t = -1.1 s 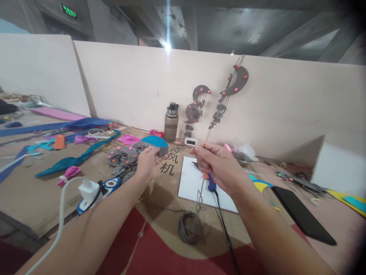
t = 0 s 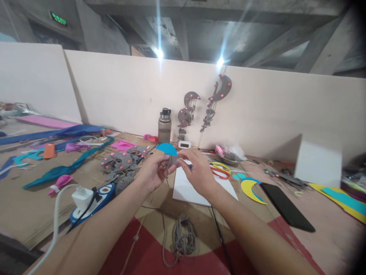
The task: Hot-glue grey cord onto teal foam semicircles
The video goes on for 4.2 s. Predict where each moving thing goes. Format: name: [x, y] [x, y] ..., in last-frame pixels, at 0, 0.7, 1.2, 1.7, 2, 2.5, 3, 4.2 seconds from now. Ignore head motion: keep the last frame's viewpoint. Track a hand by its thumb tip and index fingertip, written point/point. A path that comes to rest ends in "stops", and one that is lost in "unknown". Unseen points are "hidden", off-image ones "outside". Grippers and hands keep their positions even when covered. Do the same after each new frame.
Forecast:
teal foam crescent partly wrapped in cord: [168, 150] [167, 150] [168, 150] [168, 151] [168, 151] [169, 152] [175, 153] [168, 147]
left hand: [170, 157]/[169, 156] [170, 157]/[171, 155] [169, 156]/[170, 155] [170, 158]/[170, 156] [170, 158]/[170, 155] [171, 159]/[172, 157] [178, 161]/[177, 164] [169, 155]/[170, 157]
right hand: [180, 161]/[176, 156] [181, 160]/[179, 159] [182, 159]/[180, 158] [181, 161]/[179, 159] [181, 161]/[179, 159] [182, 161]/[180, 160] [183, 156]/[182, 160] [174, 164]/[175, 168]

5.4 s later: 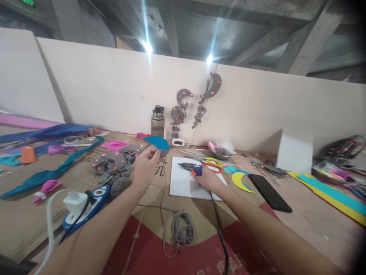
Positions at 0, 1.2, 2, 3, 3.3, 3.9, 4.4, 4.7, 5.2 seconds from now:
teal foam crescent partly wrapped in cord: [158, 144] [157, 147] [156, 146] [154, 145] [154, 145] [152, 143] [149, 142] [150, 143] [169, 150]
blue hot glue gun: [193, 169] [189, 145] [179, 153] [180, 154] [181, 154] [181, 153] [187, 151] [190, 161] [197, 166]
left hand: [161, 151]/[162, 154] [162, 153]/[160, 155] [162, 153]/[162, 155] [160, 151]/[160, 154] [159, 150]/[159, 153] [157, 149]/[158, 151] [155, 148]/[155, 151] [156, 149]/[156, 151] [167, 158]/[169, 157]
right hand: [196, 177]/[200, 177] [187, 155]/[185, 150] [180, 163]/[177, 154] [180, 163]/[179, 156] [181, 162]/[179, 156] [182, 162]/[181, 157] [186, 159]/[186, 157] [190, 165]/[194, 169] [172, 165]/[176, 160]

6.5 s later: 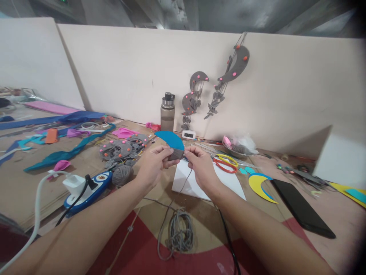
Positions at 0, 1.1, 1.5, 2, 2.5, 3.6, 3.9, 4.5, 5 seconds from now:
teal foam crescent partly wrapped in cord: [172, 143] [173, 143] [174, 146] [176, 148] [183, 149] [166, 139] [165, 140] [166, 143] [169, 143]
loose coil of grey cord: [180, 230] [180, 230] [180, 230] [180, 230] [180, 231] [180, 225] [175, 221] [175, 213] [175, 213]
left hand: [175, 150]/[171, 153] [173, 149]/[173, 149] [175, 150]/[174, 153] [185, 161]/[177, 155] [179, 156]/[176, 155] [161, 145]/[161, 145] [159, 145]/[160, 146] [160, 147]/[161, 148] [164, 150]/[164, 149]
right hand: [185, 152]/[184, 153] [183, 152]/[186, 155] [182, 153]/[185, 157] [182, 156]/[181, 159] [180, 159]/[178, 157] [181, 160]/[179, 164] [191, 147]/[188, 150] [202, 160]/[205, 166] [203, 171]/[206, 170]

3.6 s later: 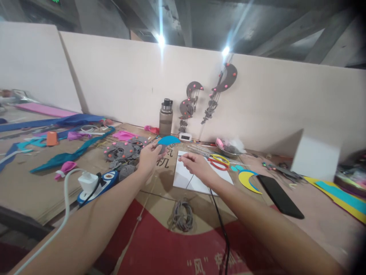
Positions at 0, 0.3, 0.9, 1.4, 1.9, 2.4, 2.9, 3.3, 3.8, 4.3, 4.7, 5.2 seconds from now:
blue hot glue gun: [197, 162] [197, 162] [194, 165] [195, 161] [196, 149] [197, 131] [190, 144] [187, 151] [184, 154] stops
loose coil of grey cord: [182, 215] [180, 207] [178, 205] stops
left hand: [163, 146]/[163, 146] [161, 147]/[162, 147] [162, 148]/[163, 149] [166, 150]/[165, 150] [166, 152]/[166, 151] [166, 152]/[164, 151] [167, 152]/[166, 151] [166, 151]/[165, 150] [168, 152]/[166, 152] stops
right hand: [182, 159]/[180, 162] [193, 146]/[189, 149] [199, 159]/[202, 165] [200, 169]/[202, 169] unknown

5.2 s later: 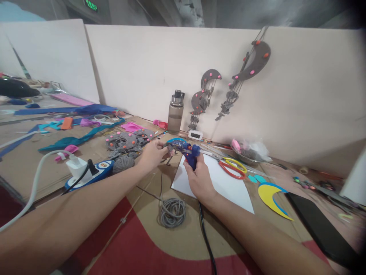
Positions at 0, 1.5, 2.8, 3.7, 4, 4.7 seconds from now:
teal foam crescent partly wrapped in cord: [174, 142] [172, 135] [189, 139] [189, 144] stops
left hand: [172, 147]/[169, 147] [167, 140]/[163, 140] [181, 145]/[177, 145] [176, 142]/[173, 145] [176, 142]/[173, 145] [177, 145]/[174, 147]

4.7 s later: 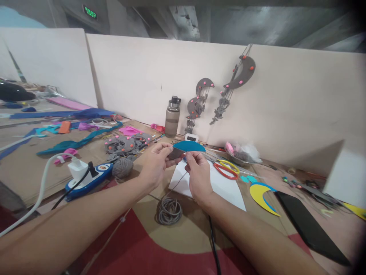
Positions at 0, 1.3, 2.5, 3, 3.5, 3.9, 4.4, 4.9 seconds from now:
teal foam crescent partly wrapped in cord: [186, 147] [187, 148] [174, 146] [175, 145] [174, 145] [175, 146] [175, 145] [165, 139]
left hand: [174, 148]/[171, 149] [175, 148]/[176, 151] [178, 154]/[174, 155] [178, 152]/[173, 154] [176, 153]/[175, 154] [176, 153]/[176, 153] [176, 152]/[176, 153] [169, 145]/[167, 146]
right hand: [189, 153]/[187, 157] [186, 154]/[185, 158] [184, 159]/[187, 155] [185, 157]/[184, 155] [185, 157]/[186, 157] [185, 157]/[185, 160] [185, 157]/[185, 159] [181, 160]/[180, 159]

